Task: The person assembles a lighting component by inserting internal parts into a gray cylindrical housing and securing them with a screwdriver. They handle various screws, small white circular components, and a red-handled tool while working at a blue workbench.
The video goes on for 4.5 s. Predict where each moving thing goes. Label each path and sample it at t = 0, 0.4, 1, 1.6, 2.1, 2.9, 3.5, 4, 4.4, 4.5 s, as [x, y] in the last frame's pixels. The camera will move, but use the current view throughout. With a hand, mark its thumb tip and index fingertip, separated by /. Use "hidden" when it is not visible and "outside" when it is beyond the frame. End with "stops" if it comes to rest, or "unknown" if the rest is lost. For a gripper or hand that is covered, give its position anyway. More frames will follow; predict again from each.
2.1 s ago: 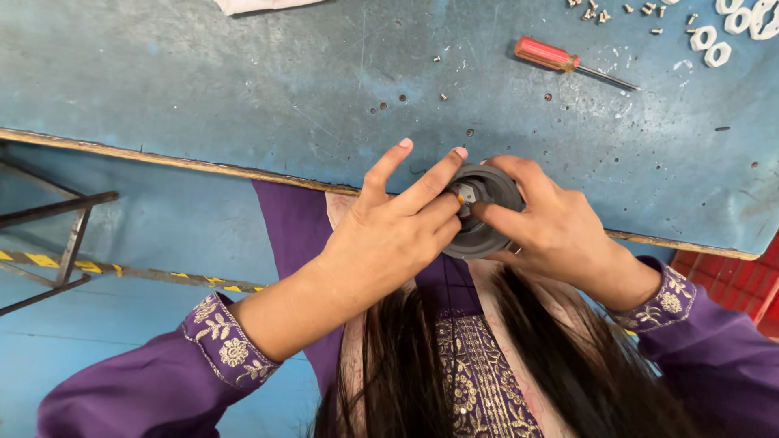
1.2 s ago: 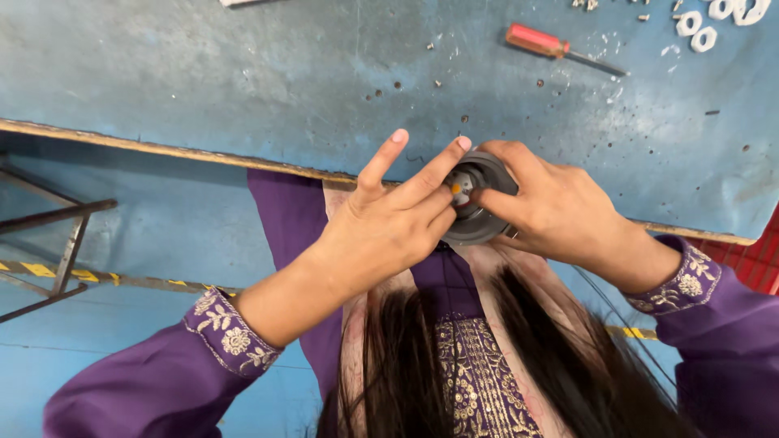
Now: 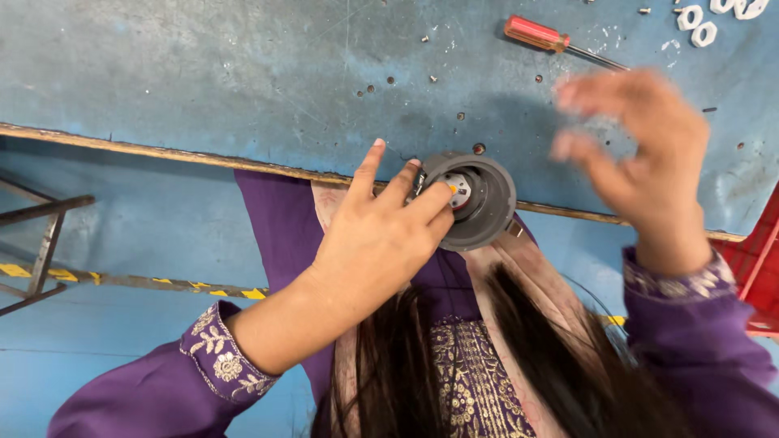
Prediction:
red-handled screwdriver: [556, 41] [544, 52] [542, 198] [517, 194] [503, 207] [467, 188] [453, 197] [510, 177] [577, 153] [578, 168]
right hand: [538, 148]/[556, 103] [521, 62]/[536, 36] [556, 207]/[600, 183] [529, 199]/[564, 178] [504, 217]/[533, 205] [476, 181]/[509, 177] [447, 184]/[457, 174] [450, 183]/[451, 173] [569, 163]/[582, 128] [598, 164]/[621, 139]

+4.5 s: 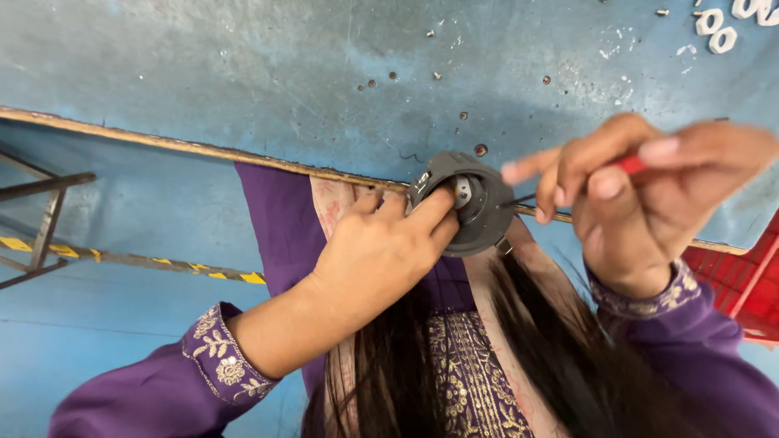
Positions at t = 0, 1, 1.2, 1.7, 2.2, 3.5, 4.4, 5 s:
gray cylindrical light housing: [466, 203] [469, 205] [469, 203] [466, 200] [469, 197] [478, 207] [474, 199] [487, 198]
red-handled screwdriver: [590, 178] [548, 239] [547, 238] [544, 240] [528, 143] [516, 256] [523, 244] [531, 233]
left hand: [426, 238]/[437, 216] [424, 238]/[436, 218] [422, 237]/[435, 219] [422, 236]/[434, 217] [425, 235]/[442, 206] [429, 236]/[434, 221] [433, 229]/[453, 204] [372, 83]/[379, 74]
right hand: [611, 174]/[637, 149] [527, 244]/[538, 222] [521, 249]/[535, 221] [513, 244]/[532, 226] [497, 163]/[497, 145] [516, 255]/[486, 209] [510, 243]/[483, 203] [505, 237]/[507, 200]

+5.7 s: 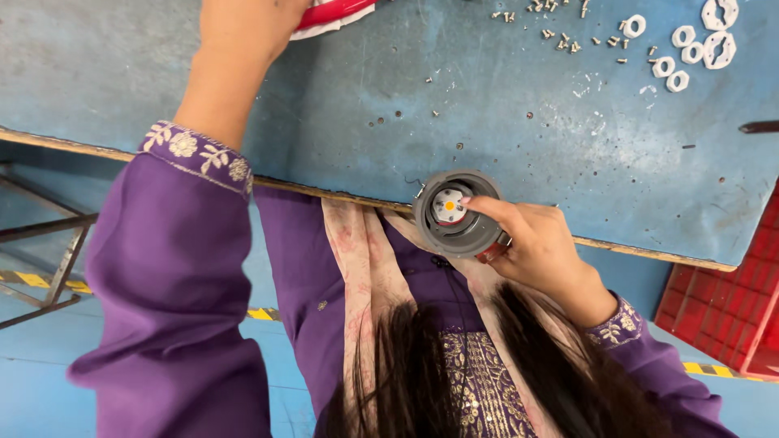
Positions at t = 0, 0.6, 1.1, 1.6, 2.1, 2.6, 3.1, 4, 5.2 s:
gray cylindrical light housing: [458, 214] [473, 247] [450, 202] [454, 200] [447, 201] [446, 196] [447, 196] [458, 204] [452, 201]
red-handled screwdriver: [489, 254] [498, 282] [506, 242] [518, 184] [482, 210] [497, 182] [496, 178] [492, 199] [500, 192]
right hand: [473, 245]/[471, 203] [485, 278]/[482, 226] [540, 242]/[514, 186] [577, 191]/[545, 178] [462, 216]/[484, 197] [492, 184]/[512, 175] [500, 168]/[511, 165] [487, 203]/[506, 181] [498, 192]/[515, 179]

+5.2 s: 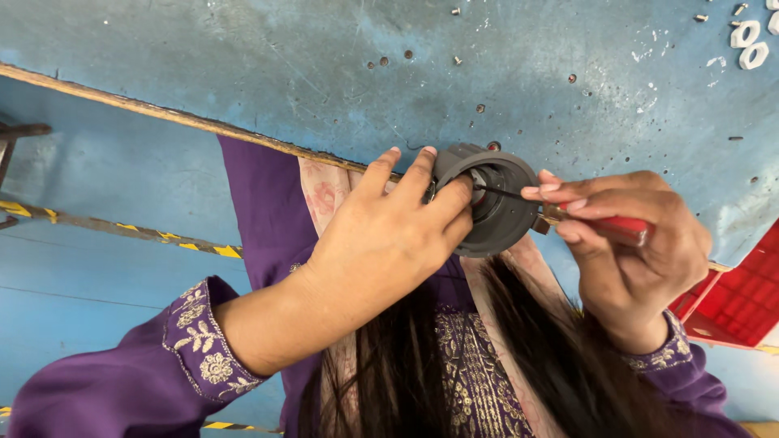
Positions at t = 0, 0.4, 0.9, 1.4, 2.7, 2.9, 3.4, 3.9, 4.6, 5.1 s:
red-handled screwdriver: [566, 215] [574, 228] [572, 212] [608, 229] [628, 211] [533, 230] [545, 231] [545, 247] [559, 241] [541, 251]
left hand: [443, 234]/[451, 205] [444, 236]/[455, 207] [439, 237]/[450, 213] [437, 235]/[445, 217] [431, 223]/[443, 200] [430, 225]/[441, 205] [432, 232]/[455, 203] [431, 246]/[449, 216] [427, 245]/[464, 199] [424, 248]/[442, 208]
right hand: [565, 217]/[588, 201] [565, 242]/[585, 223] [553, 211]/[588, 204] [609, 227]/[625, 208] [572, 196]/[589, 174] [470, 247]/[527, 166] [494, 230]/[519, 191] [504, 232]/[506, 208] [491, 240]/[523, 190] [476, 237]/[517, 211]

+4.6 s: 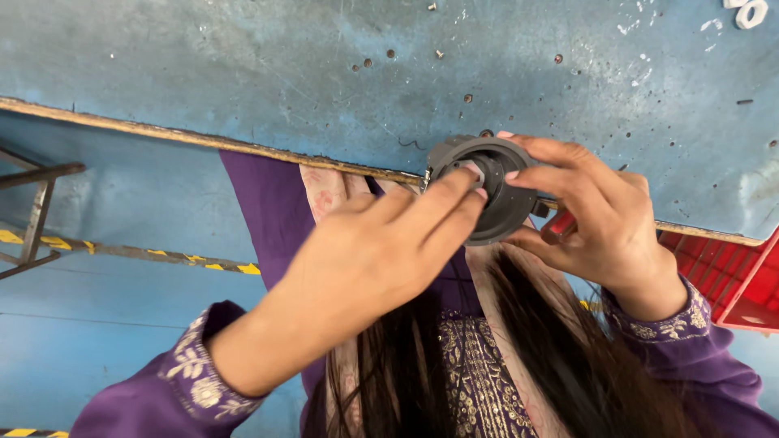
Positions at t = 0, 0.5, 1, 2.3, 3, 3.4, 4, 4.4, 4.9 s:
gray cylindrical light housing: [482, 189] [473, 194] [473, 202] [468, 195] [467, 197] [463, 193] [472, 201] [476, 201] [468, 206]
red-handled screwdriver: [559, 224] [541, 234] [581, 235] [533, 212] [508, 211] [517, 196] [489, 189] [540, 206] [495, 198]
left hand: [425, 240]/[457, 191] [425, 242]/[439, 201] [430, 237]/[441, 208] [426, 234]/[440, 208] [424, 239]/[442, 212] [424, 237]/[437, 211] [427, 244]/[433, 225] [425, 243]/[431, 218] [421, 249]/[429, 229]
right hand: [492, 228]/[518, 176] [477, 226]/[514, 197] [524, 272]/[550, 209] [519, 212]/[557, 193] [510, 205]/[550, 206] [541, 217]/[565, 215] [554, 224]/[538, 208] [531, 213]/[559, 215] [537, 226]/[561, 220]

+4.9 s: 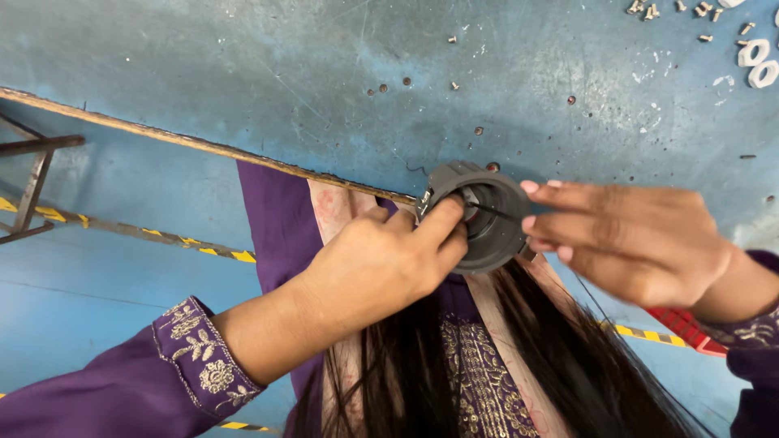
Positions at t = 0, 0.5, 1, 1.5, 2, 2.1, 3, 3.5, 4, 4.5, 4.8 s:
gray cylindrical light housing: [478, 217] [474, 209] [470, 213] [479, 205] [478, 204] [478, 204] [483, 201] [494, 195] [497, 202] [495, 213] [490, 211]
red-handled screwdriver: [509, 217] [497, 203] [668, 254] [685, 154] [599, 123] [593, 123] [578, 131] [578, 131] [578, 131] [578, 131] [608, 148]
left hand: [428, 256]/[437, 237] [428, 248]/[438, 230] [419, 246]/[433, 226] [426, 241]/[436, 215] [424, 246]/[453, 209] [425, 246]/[454, 208] [432, 235]/[446, 213] [440, 219]/[446, 202] [446, 225]/[443, 214] [439, 233]/[445, 227] [433, 237]/[443, 223]
right hand: [547, 244]/[572, 240] [550, 239]/[558, 231] [640, 244]/[670, 232] [675, 164]/[717, 145] [587, 130]/[605, 130] [584, 128]/[601, 132] [506, 251]/[511, 197] [543, 214]/[507, 177] [523, 234]/[516, 196] [578, 163]/[612, 133] [613, 154]/[634, 141]

